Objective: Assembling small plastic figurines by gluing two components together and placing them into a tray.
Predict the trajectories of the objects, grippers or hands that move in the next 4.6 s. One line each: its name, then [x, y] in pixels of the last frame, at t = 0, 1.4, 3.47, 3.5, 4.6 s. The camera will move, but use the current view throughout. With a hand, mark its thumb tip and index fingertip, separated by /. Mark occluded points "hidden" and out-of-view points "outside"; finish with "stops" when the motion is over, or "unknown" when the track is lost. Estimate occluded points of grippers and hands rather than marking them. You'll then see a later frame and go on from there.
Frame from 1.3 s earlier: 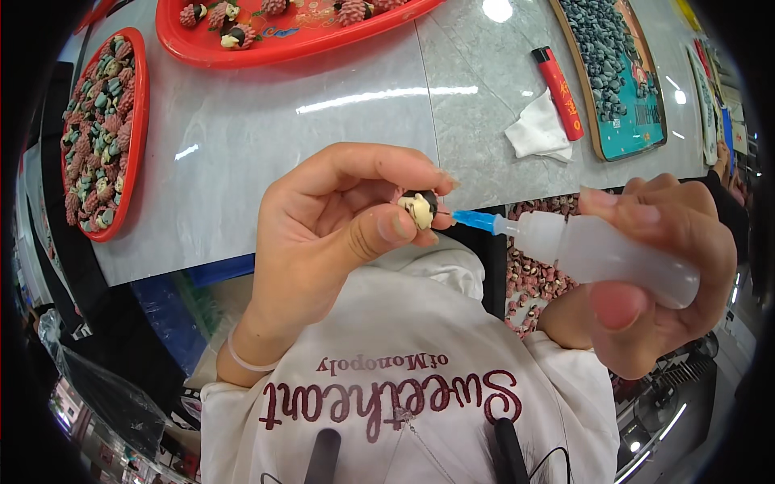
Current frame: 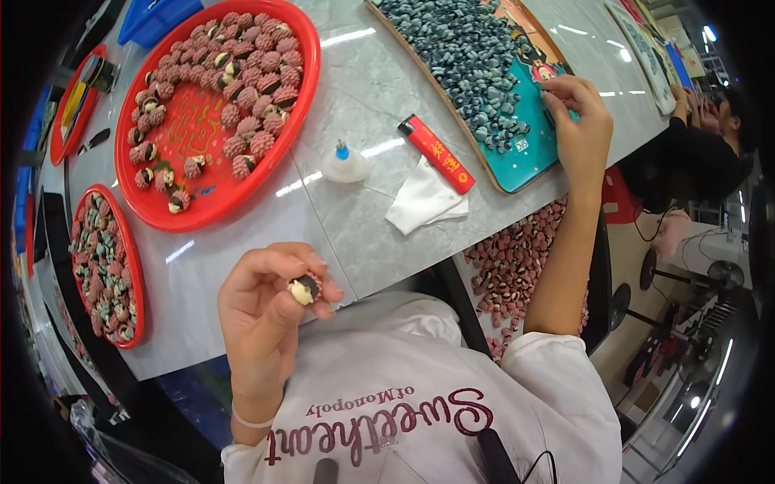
glue bottle with blue needle tip: [345, 165] [345, 165] [397, 280] [396, 281] [396, 231]
figurine head with pink hat: [304, 289] [289, 333] hidden hidden hidden
left hand: [288, 297]/[296, 264] [284, 364]/[285, 303] [276, 320]/[283, 263] [280, 321]/[287, 263] [282, 325]/[291, 276]
right hand: [552, 94]/[551, 85] [322, 338]/[319, 328] [455, 310]/[446, 177] [458, 311]/[441, 179] [439, 256]/[456, 165]

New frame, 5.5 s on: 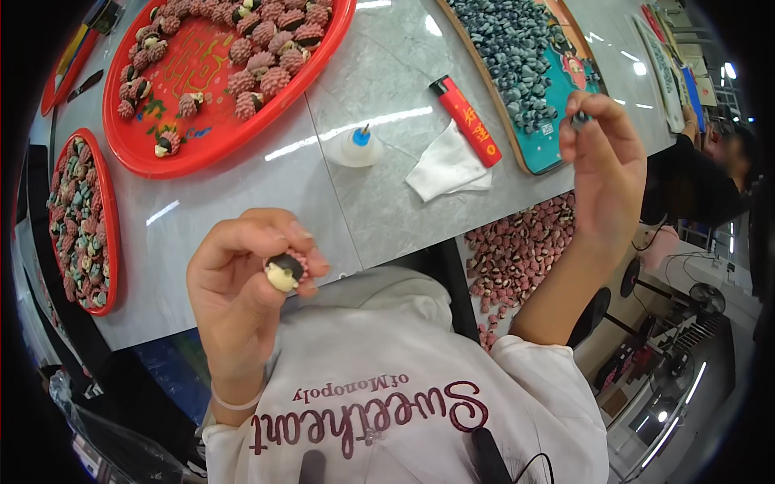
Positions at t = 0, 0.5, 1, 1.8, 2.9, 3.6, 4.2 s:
glue bottle with blue needle tip: [356, 146] [356, 146] [356, 146] [356, 146] [471, 226] [475, 145] [358, 127]
figurine head with pink hat: [286, 272] [340, 296] [330, 304] hidden hidden hidden hidden
grey-blue figurine body: [580, 119] [407, 283] [356, 298] hidden hidden hidden hidden
figurine head with pink hat: hidden hidden hidden hidden [293, 273] [298, 267] [291, 250]
left hand: [267, 288]/[278, 237] [323, 329]/[323, 244] [331, 345]/[313, 277] [85, 114]/[93, 87] [264, 292]/[301, 226] [280, 285]/[299, 228] [263, 260]/[280, 220]
right hand: [589, 127]/[582, 99] [412, 315]/[428, 252] [366, 299]/[379, 303] [517, 174]/[500, 130] [570, 254]/[514, 124] [487, 190]/[514, 121] [557, 86]/[558, 72]

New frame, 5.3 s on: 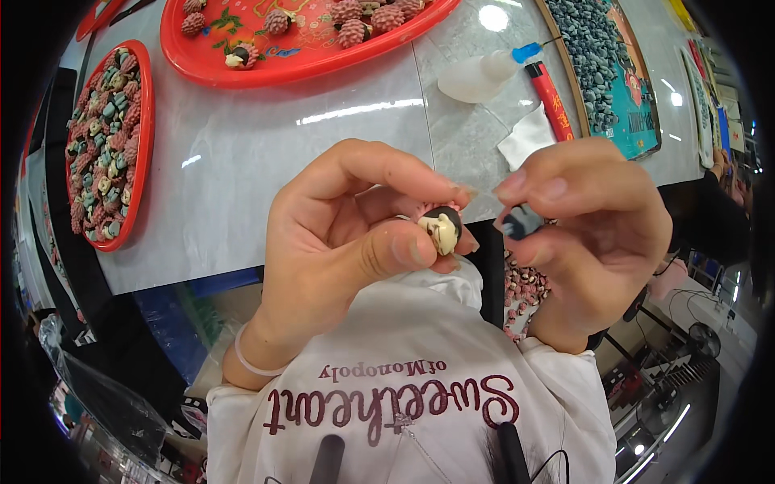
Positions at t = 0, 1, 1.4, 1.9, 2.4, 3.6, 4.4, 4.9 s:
red plate with gold flower print: [110, 145] [110, 145] [119, 135] [35, 210] hidden [132, 186] stops
heap of pink and grey figurines: [104, 146] [104, 146] [112, 137] [29, 213] [38, 252] stops
left hand: [436, 248]/[425, 180] [73, 164]/[63, 151] [95, 229]/[104, 223] unknown
right hand: [515, 258]/[548, 195] [535, 253]/[518, 152] [488, 158]/[475, 142] [492, 166]/[477, 158] [485, 176]/[471, 167] [454, 176]/[443, 170] [448, 176]/[438, 170] [443, 178]/[435, 173]

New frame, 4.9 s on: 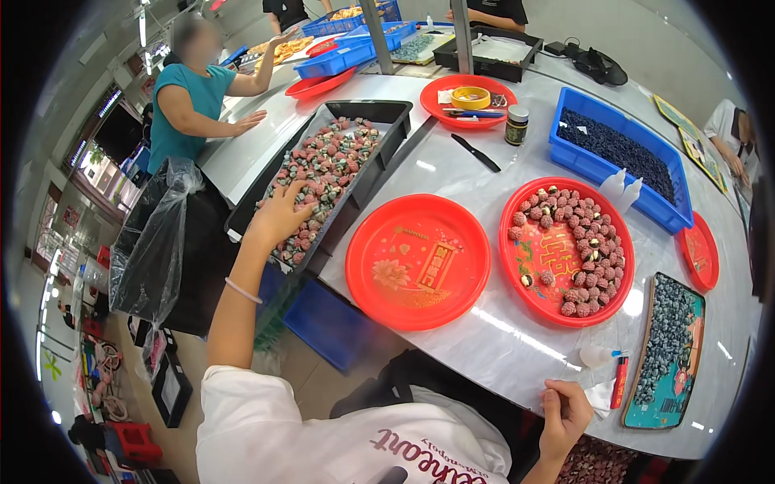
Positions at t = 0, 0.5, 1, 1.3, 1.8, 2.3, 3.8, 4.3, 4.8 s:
glue bottle with blue needle tip: [596, 356] [596, 356] [596, 356] [596, 356] [596, 356] [596, 356] [596, 356] [596, 356] [609, 371]
left hand: [314, 209]/[305, 179] [312, 210]/[303, 183] [321, 169]/[315, 155] [342, 151]/[328, 137] [342, 186]/[348, 162] [334, 192]/[335, 169] [540, 231]/[546, 220] [559, 329]/[564, 321] [539, 362]/[546, 356]
right hand: [552, 390]/[551, 386] [551, 389]/[550, 386] [554, 387]/[552, 384] [554, 387]/[553, 383] [556, 387]/[555, 382] [555, 388]/[554, 383] [550, 396]/[550, 390] [596, 387]/[613, 368] [613, 382]/[613, 362]

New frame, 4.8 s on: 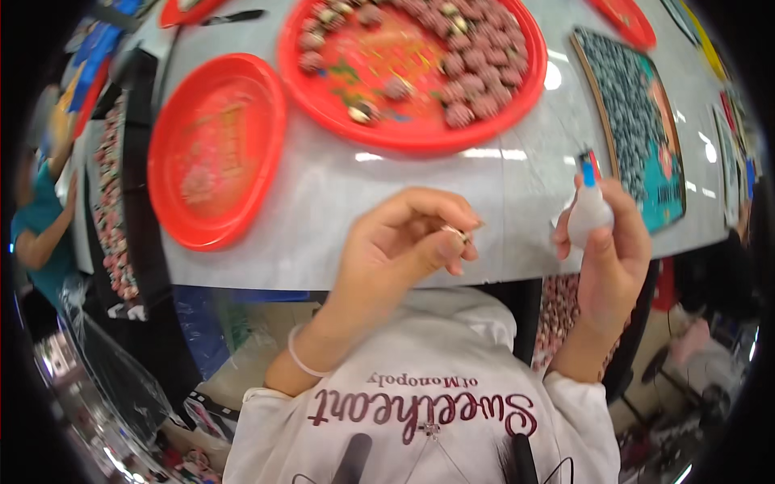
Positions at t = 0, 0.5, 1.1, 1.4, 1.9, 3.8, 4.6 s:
glue bottle with blue needle tip: [590, 215] [603, 250] [602, 239] [602, 244] [595, 247] [557, 183] [557, 183]
figurine head with pink hat: [455, 237] [479, 258] [478, 244] [470, 233] [472, 241] [464, 256] [489, 301]
grey-blue figurine body: hidden hidden hidden hidden hidden [644, 247] [499, 298]
left hand: [458, 245]/[465, 224] [482, 265]/[477, 236] [483, 253]/[481, 205] [481, 246]/[475, 208] [474, 249]/[472, 210] [482, 269]/[480, 231] [502, 333]/[486, 277]
right hand: [603, 233]/[583, 184] [640, 269]/[622, 212] [642, 250]/[616, 206] [644, 252]/[616, 207] [642, 259]/[621, 204] [653, 254]/[652, 226] [506, 315]/[535, 310]

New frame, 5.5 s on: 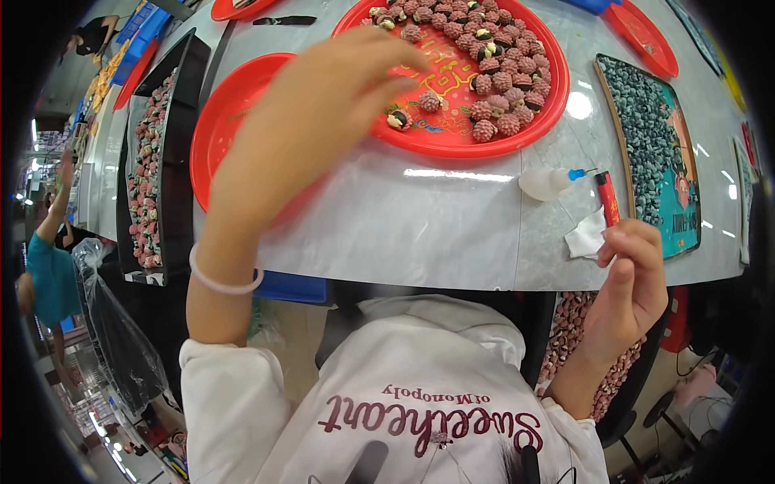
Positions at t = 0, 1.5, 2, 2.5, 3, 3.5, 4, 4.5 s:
glue bottle with blue needle tip: [544, 183] [601, 252] [606, 272] [569, 178] stops
figurine head with pink hat: hidden [499, 245] [499, 241] [498, 249] [502, 252] [497, 262] [518, 289] [522, 299]
grey-blue figurine body: hidden hidden hidden hidden hidden [679, 238] [614, 281] [541, 304]
left hand: [392, 86]/[396, 62] [495, 243]/[504, 224] [495, 239]/[503, 220] [493, 243]/[491, 231] [499, 246]/[499, 233] [489, 253]/[494, 240] [518, 300]/[514, 256] [523, 315]/[508, 268]
right hand: [623, 272]/[611, 235] [630, 289]/[637, 221] [622, 326]/[646, 246] [565, 198]/[591, 169] [666, 187]/[667, 177] [682, 251]/[683, 217] [628, 288]/[619, 260] [526, 330]/[564, 305]

